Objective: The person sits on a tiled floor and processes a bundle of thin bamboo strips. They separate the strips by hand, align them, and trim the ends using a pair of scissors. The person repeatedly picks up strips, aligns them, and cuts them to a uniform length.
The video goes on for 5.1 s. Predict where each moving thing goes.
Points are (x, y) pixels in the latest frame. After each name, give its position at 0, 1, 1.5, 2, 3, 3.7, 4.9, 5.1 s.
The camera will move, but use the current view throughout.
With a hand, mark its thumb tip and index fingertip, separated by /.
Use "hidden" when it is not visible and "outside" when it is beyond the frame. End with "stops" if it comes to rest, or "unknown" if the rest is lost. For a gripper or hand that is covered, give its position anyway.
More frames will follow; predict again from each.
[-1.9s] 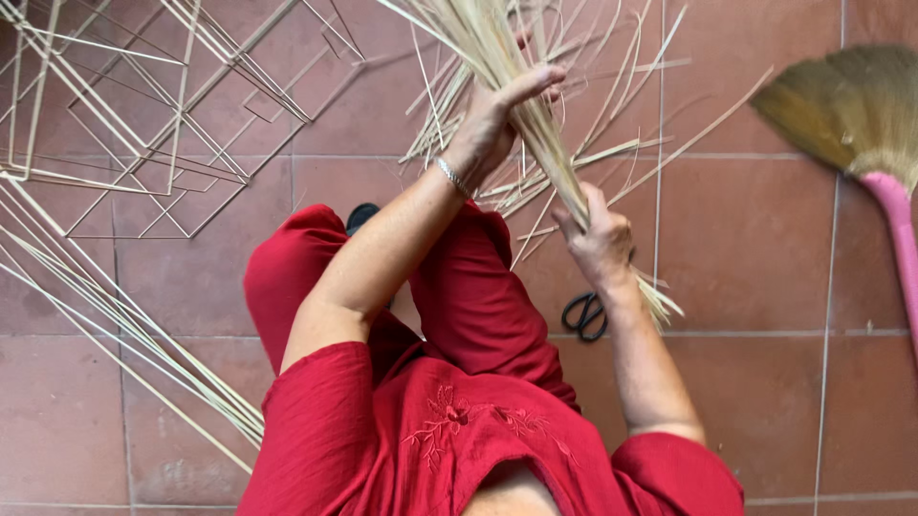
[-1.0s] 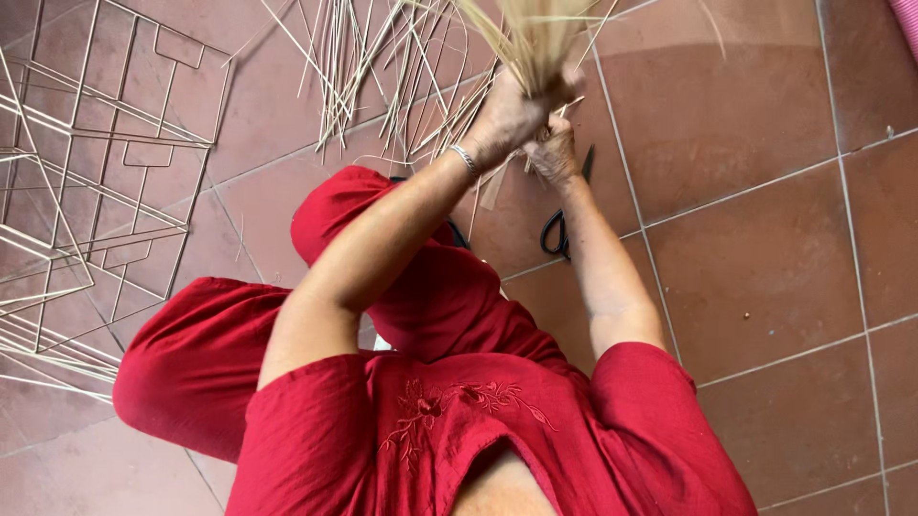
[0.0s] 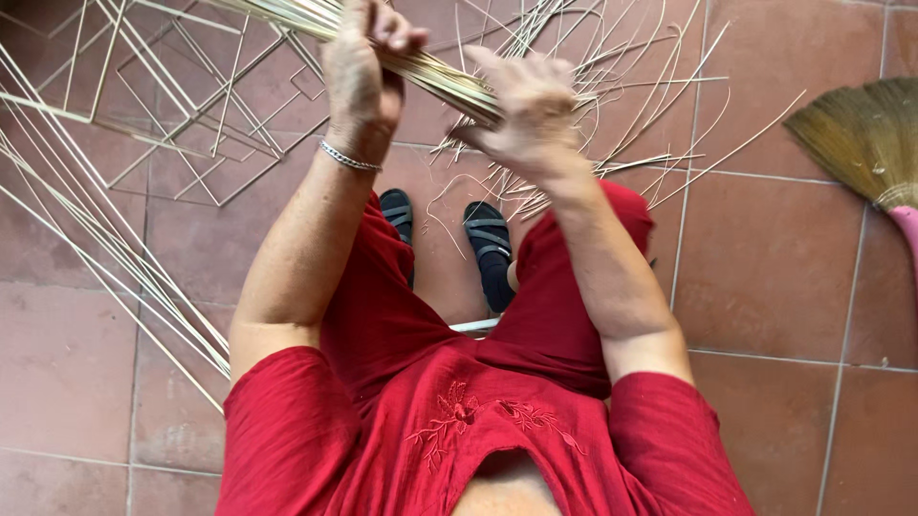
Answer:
thick bundle of straight bamboo strips: (376, 46) (347, 102) (369, 103) (363, 108) (355, 101) (397, 126) (450, 75) (479, 75)
left hand: outside/(373, 17) (342, 61)/(351, 59) (365, 74)/(379, 70) (348, 76)/(365, 91) (372, 88)/(366, 80) (426, 127)/(417, 129) (455, 102)/(468, 93) (476, 131)/(488, 149)
right hand: (456, 138)/(482, 65) (526, 194)/(523, 174) (529, 197)/(530, 196) (579, 163)/(554, 130) (446, 211)/(449, 200) (457, 246)/(442, 261) (471, 110)/(473, 75) (471, 81)/(479, 62)

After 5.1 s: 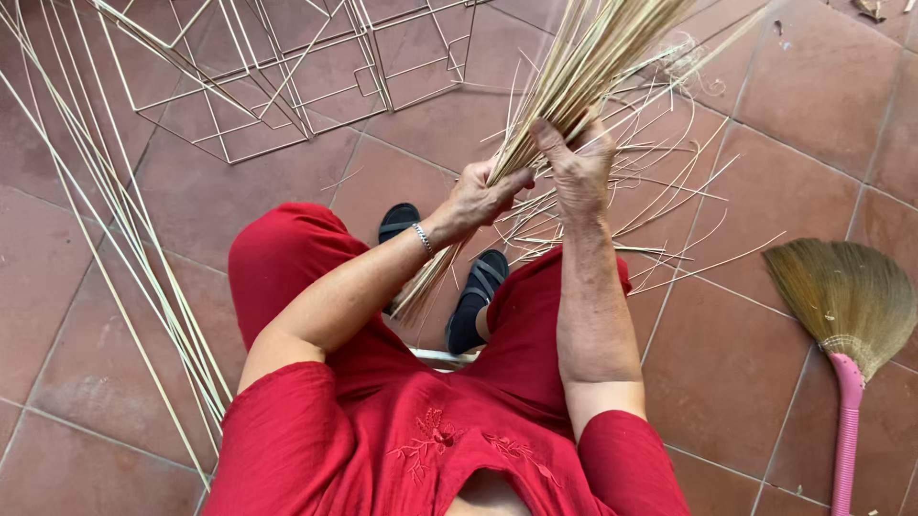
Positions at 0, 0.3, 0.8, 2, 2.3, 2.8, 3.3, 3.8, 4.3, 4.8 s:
thick bundle of straight bamboo strips: (545, 122) (533, 122) (527, 125) (531, 100) (454, 65) (405, 100) (369, 142) (323, 187) (228, 177) (356, 126)
left hand: (525, 170)/(527, 188) (504, 170)/(504, 195) (506, 176)/(503, 190) (507, 130)/(512, 123) (436, 83)/(428, 94) (360, 136)/(350, 129) (314, 188)/(304, 187) (284, 231)/(271, 243) (252, 262)/(244, 252) (396, 199)/(394, 201)
right hand: (542, 126)/(550, 111) (542, 135)/(546, 117) (542, 135)/(549, 117) (556, 122)/(549, 115) (564, 123)/(550, 129) outside outside (477, 24)/(484, 30) (440, 92)/(450, 46) (303, 147)/(296, 142)

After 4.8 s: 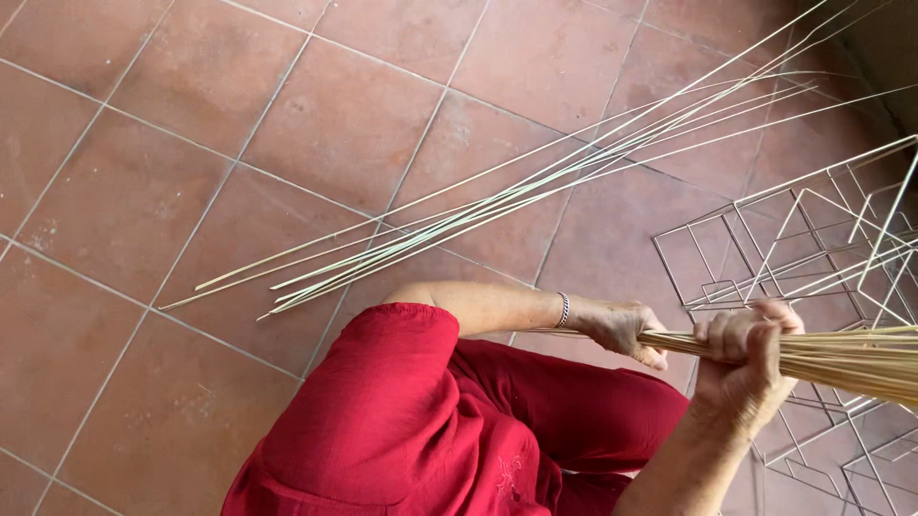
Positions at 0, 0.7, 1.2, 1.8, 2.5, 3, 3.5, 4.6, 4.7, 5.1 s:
thick bundle of straight bamboo strips: (760, 351) (681, 241) (717, 279) (740, 372) (534, 185) (539, 211) (536, 208) (629, 197) stops
left hand: (657, 367)/(649, 361) (645, 280)/(657, 253) (599, 284)/(596, 274) (563, 307)/(547, 279) (527, 203)/(526, 218) (493, 250)/(482, 247) (473, 260)/(462, 245) (685, 282)/(680, 278) (676, 302)/(679, 299) (640, 350)/(641, 345)
right hand: (772, 331)/(759, 315) (664, 214)/(682, 216) (758, 258)/(726, 260) (900, 447)/(842, 420) (803, 371)/(782, 358) (790, 387)/(773, 383) (806, 411)/(789, 409) outside outside (522, 511)/(505, 515)

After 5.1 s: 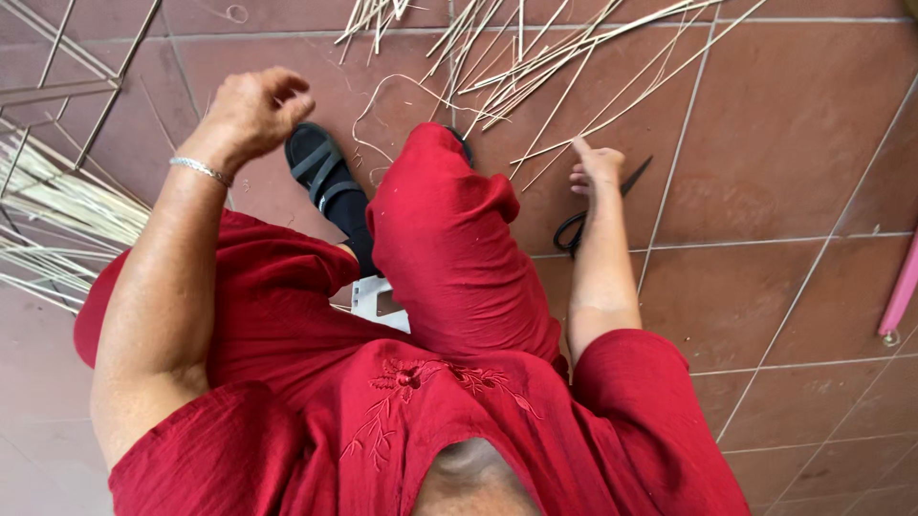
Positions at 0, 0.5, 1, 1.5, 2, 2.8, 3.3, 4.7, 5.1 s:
bunch of thin, uneven bamboo strips: (524, 50) (524, 50) (524, 50) (524, 50) (538, 48) (469, 37) (447, 21) outside outside
left hand: (307, 98)/(302, 84) (320, 95)/(314, 79) (322, 93)/(315, 76) (328, 99)/(320, 82) (339, 111)/(334, 100) (388, 81)/(346, 40) (441, 167)/(449, 144) outside unknown
right hand: (576, 138)/(582, 156) (552, 142)/(557, 139) (526, 145)/(532, 149) (571, 67)/(572, 76) (498, 95)/(516, 112) (483, 132)/(504, 138) (449, 132)/(468, 141) (462, 137)/(460, 143) (493, 121)/(490, 126)

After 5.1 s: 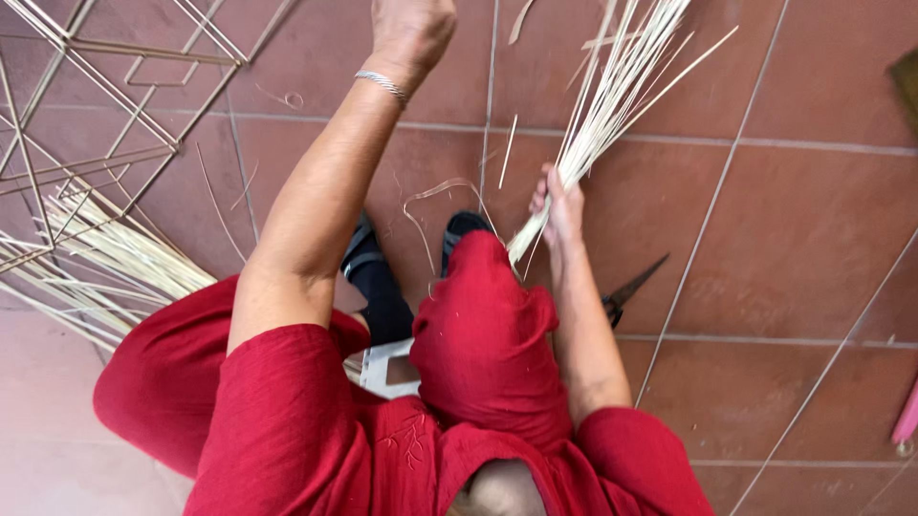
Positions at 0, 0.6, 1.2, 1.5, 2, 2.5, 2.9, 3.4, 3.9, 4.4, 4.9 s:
bunch of thin, uneven bamboo strips: (610, 100) (570, 127) (564, 78) (612, 62) (460, 229) outside outside outside (60, 510) outside (42, 480)
tangled ball of bamboo shavings: hidden hidden hidden hidden outside outside (858, 243) (806, 352) stops
right hand: (550, 169)/(545, 170) (517, 161)/(521, 163) (512, 144)/(492, 140) (616, 104)/(593, 81) outside outside (866, 184)/outside (442, 392)/(440, 352) outside outside (526, 202)/(517, 192)

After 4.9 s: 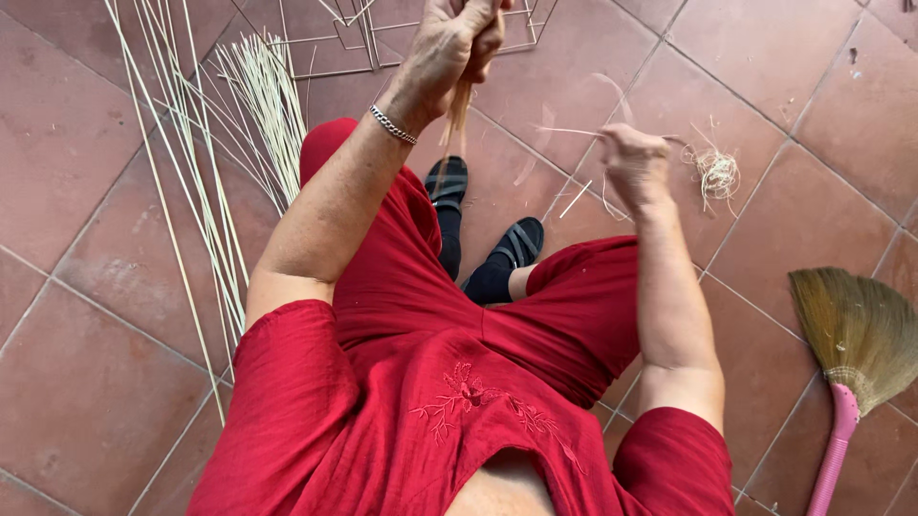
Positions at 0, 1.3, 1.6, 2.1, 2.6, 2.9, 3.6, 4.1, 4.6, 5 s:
bunch of thin, uneven bamboo strips: (476, 22) (554, 23) (581, 39) (638, 97) (563, 132) (547, 150) (540, 148) (545, 102) (547, 100) (616, 49)
left hand: outside/(501, 28) (531, 75)/(543, 83) (554, 99)/(560, 103) (576, 165)/(566, 154) (546, 170)/(521, 138) (534, 188)/(531, 150) (530, 154)/(517, 136) (532, 160)/(539, 152) (531, 181)/(527, 174) (512, 80)/(520, 78)
right hand: (609, 139)/(606, 135) (619, 513)/(530, 461) (658, 368)/(669, 300) (600, 82)/(611, 66) (516, 129)/(523, 135) (497, 155)/(511, 139) (513, 144)/(520, 134) (520, 138)/(534, 124) (537, 136)/(521, 144) (594, 93)/(576, 100)

